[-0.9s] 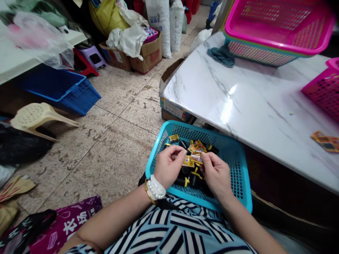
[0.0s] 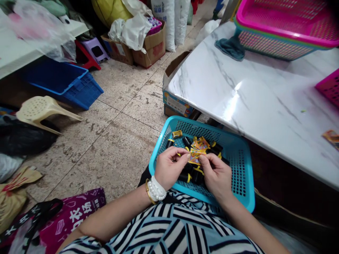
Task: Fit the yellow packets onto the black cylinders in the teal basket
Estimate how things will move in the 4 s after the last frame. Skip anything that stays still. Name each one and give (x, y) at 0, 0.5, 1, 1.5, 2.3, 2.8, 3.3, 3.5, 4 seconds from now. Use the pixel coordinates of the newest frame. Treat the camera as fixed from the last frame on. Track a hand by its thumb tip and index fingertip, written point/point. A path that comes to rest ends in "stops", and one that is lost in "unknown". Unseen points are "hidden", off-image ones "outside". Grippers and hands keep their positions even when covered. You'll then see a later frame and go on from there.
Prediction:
yellow printed packet sleeve: (195, 158) (190, 156) (172, 154) (178, 148) (185, 148) (182, 152) (192, 155) (191, 154) (196, 153)
black cylinder with yellow cap: (169, 144) (169, 144) (179, 145) (191, 147) (196, 148) (192, 156) (197, 157) (195, 156) (198, 154)
left hand: (190, 155)/(189, 155) (190, 159)/(186, 162) (170, 152)/(167, 155) (176, 146)/(175, 147) (182, 144)/(182, 148) (191, 155)/(187, 152) (195, 153)/(193, 151) (199, 161)/(199, 152) (196, 152)/(195, 154)
right hand: (201, 157)/(199, 163) (193, 160)/(193, 169) (167, 145)/(169, 140) (196, 148)/(194, 139) (194, 154)/(202, 146) (194, 162)/(194, 151) (200, 162)/(201, 153) (199, 163)/(201, 156) (202, 164)/(202, 158)

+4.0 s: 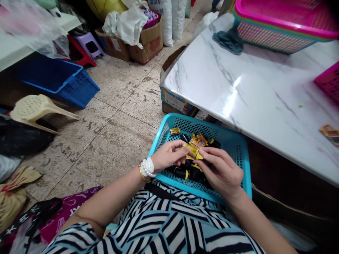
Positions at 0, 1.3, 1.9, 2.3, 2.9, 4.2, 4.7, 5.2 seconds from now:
yellow printed packet sleeve: (192, 151) (188, 151) (185, 153) (188, 150) (189, 152) (169, 126) stops
black cylinder with yellow cap: (194, 152) (190, 152) (187, 154) (189, 151) (190, 155) (168, 127) stops
left hand: (192, 149)/(191, 152) (195, 154)/(191, 151) (191, 152)/(186, 155) (191, 145)/(187, 157) (193, 147)/(189, 162) (166, 143)/(168, 138) (178, 173)/(174, 173) (177, 193)/(170, 181)
right hand: (198, 161)/(199, 156) (193, 155)/(193, 154) (189, 160)/(192, 153) (193, 157)/(190, 147) (196, 160)/(195, 158) (183, 151)/(180, 149) (199, 150)/(196, 148) (180, 148)/(179, 148)

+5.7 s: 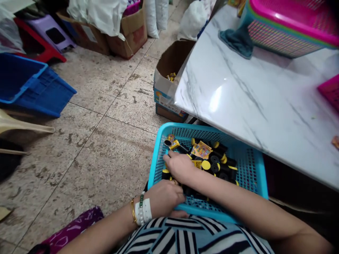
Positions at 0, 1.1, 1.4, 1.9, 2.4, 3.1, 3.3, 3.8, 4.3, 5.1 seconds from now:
black cylinder with blue dot: hidden (222, 173) (235, 185) (281, 191) hidden hidden hidden hidden hidden hidden
black cylinder with yellow cap: hidden hidden hidden hidden hidden (239, 202) (253, 214) (246, 199) (257, 205) hidden
left hand: (187, 219)/(180, 205) (209, 215)/(194, 206) (186, 170)/(181, 171) (184, 167)/(179, 168) (201, 171)/(195, 168) (219, 212)/(212, 196) (208, 221)/(195, 214) (209, 213)/(198, 204) (209, 208)/(198, 199) (210, 206)/(199, 198)
right hand: (169, 163)/(167, 162) (223, 166)/(218, 166) (239, 179)/(232, 178) (288, 189)/(269, 181) unknown

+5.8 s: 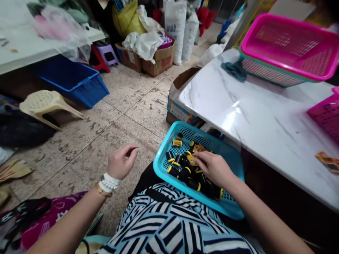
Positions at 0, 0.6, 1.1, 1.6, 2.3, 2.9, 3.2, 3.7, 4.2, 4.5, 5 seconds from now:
black cylinder with yellow cap: hidden hidden (189, 169) (192, 171) (203, 183) (223, 179) (222, 179) (224, 181) (222, 176) (221, 172) (220, 167)
yellow printed packet sleeve: (193, 160) (193, 160) (193, 160) (193, 160) (193, 160) (200, 161) (204, 163) (212, 169) (209, 163) (206, 164) (203, 179)
left hand: (138, 152)/(138, 150) (175, 151)/(175, 146) (196, 173)/(194, 159) (196, 171)/(195, 166) (205, 187)/(197, 177) (201, 161)/(201, 154) (201, 161)/(205, 156) (209, 162)/(217, 165) (206, 159)/(206, 160) (206, 161)/(205, 163) (208, 169)/(204, 172)
right hand: (196, 158)/(193, 156) (180, 150)/(181, 145) (191, 160)/(191, 165) (196, 167)/(193, 171) (199, 186)/(195, 182) (215, 173)/(213, 173) (214, 171)/(211, 172) (218, 159)/(210, 170) (212, 161)/(210, 174) (208, 162)/(208, 176) (208, 169)/(210, 172)

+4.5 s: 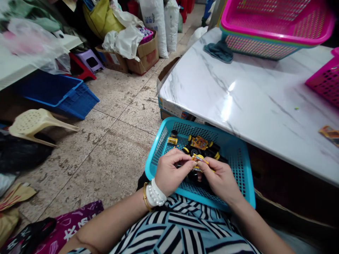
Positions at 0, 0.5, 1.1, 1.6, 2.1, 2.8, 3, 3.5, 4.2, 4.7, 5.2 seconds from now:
black cylinder with yellow cap: (214, 171) (212, 166) (220, 171) (214, 174) (212, 158) (209, 161) (209, 161) (211, 164) (201, 165) (200, 165) (193, 168)
yellow printed packet sleeve: (197, 163) (197, 180) (203, 156) (194, 163) (192, 160) (195, 159) (194, 159) (198, 162) (197, 164) (197, 163) (191, 167)
left hand: (195, 162)/(194, 163) (199, 169)/(197, 173) (190, 159)/(192, 165) (194, 165)/(193, 164) (190, 156)/(187, 159) (194, 156)/(192, 157) (194, 156)/(191, 157) (196, 157)/(194, 159) (202, 163)/(203, 158) (203, 160)/(204, 162) (199, 166)/(198, 168)
right hand: (198, 162)/(200, 177) (199, 170)/(203, 172) (210, 158)/(210, 166) (199, 166)/(198, 172) (216, 159)/(208, 150) (212, 159)/(206, 152) (210, 159)/(206, 155) (210, 166)/(210, 157) (206, 174)/(207, 161) (205, 175)/(206, 165) (198, 175)/(200, 167)

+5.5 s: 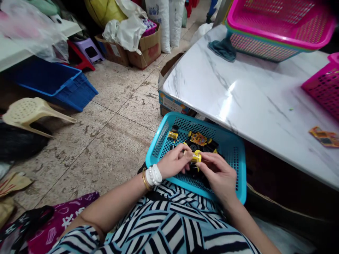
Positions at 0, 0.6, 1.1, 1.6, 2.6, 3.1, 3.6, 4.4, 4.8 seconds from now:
black cylinder with yellow cap: (193, 157) (193, 160) (193, 159) (190, 162) (193, 162) (185, 128) (171, 130) stops
yellow printed packet sleeve: (191, 156) (191, 160) (191, 158) (189, 161) (191, 159) (183, 126) (171, 130) stops
left hand: (195, 155)/(194, 155) (197, 158)/(194, 161) (196, 157)/(193, 156) (193, 164)/(192, 160) (200, 158)/(195, 167) (202, 186)/(203, 172) (180, 159)/(187, 160) (177, 156)/(179, 152) (175, 153)/(182, 142)
right hand: (198, 163)/(198, 156) (199, 166)/(198, 156) (199, 166)/(199, 157) (194, 162)/(193, 162) (199, 167)/(198, 162) (190, 136)/(188, 127) (183, 156)/(183, 154) (204, 138)/(206, 138) (207, 139)/(206, 140)

